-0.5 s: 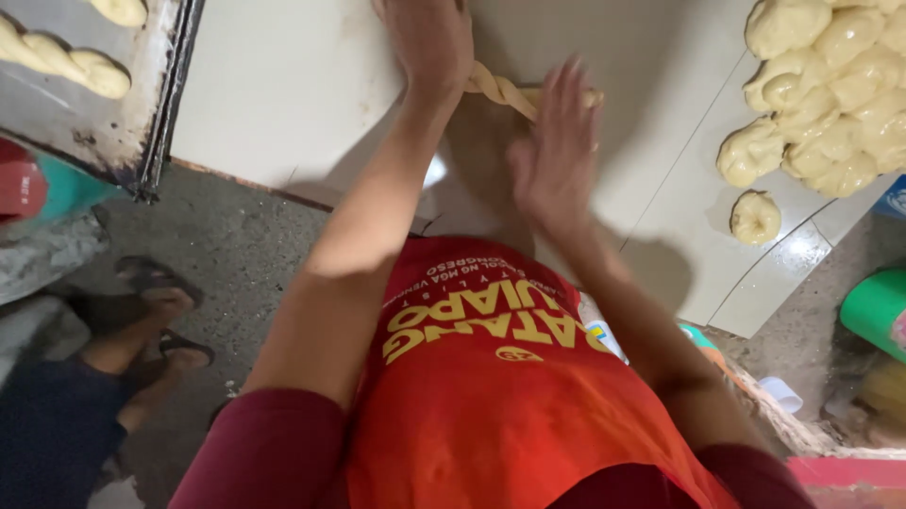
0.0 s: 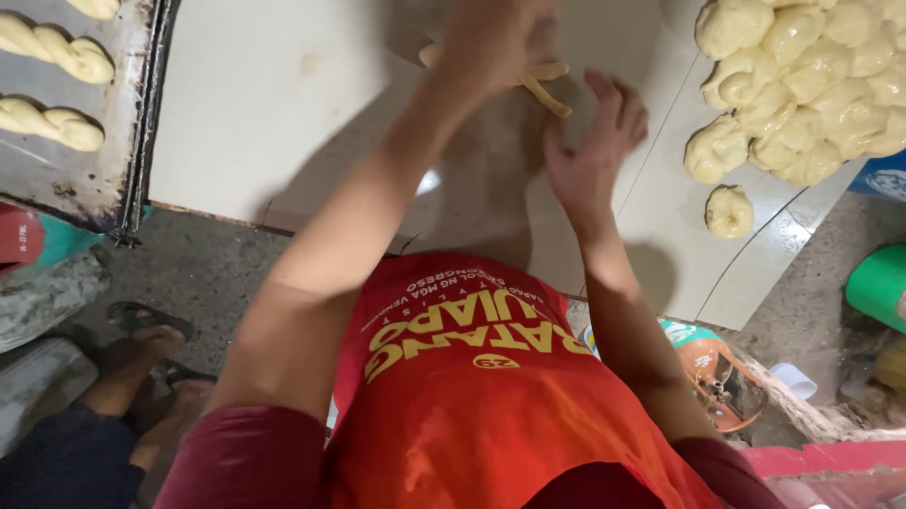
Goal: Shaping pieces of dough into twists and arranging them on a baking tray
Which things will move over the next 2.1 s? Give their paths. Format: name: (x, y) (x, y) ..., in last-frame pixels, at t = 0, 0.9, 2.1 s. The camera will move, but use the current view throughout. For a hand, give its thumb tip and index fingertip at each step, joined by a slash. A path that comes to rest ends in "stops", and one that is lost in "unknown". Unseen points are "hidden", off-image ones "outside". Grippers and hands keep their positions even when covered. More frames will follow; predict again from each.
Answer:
twisted dough strip: (498, 68) (508, 70) (1, 185)
left hand: (569, 69)/(550, 45) (532, 73)/(545, 41) outside
right hand: (544, 116)/(584, 75) (549, 93)/(548, 84) (106, 208)/(116, 209)

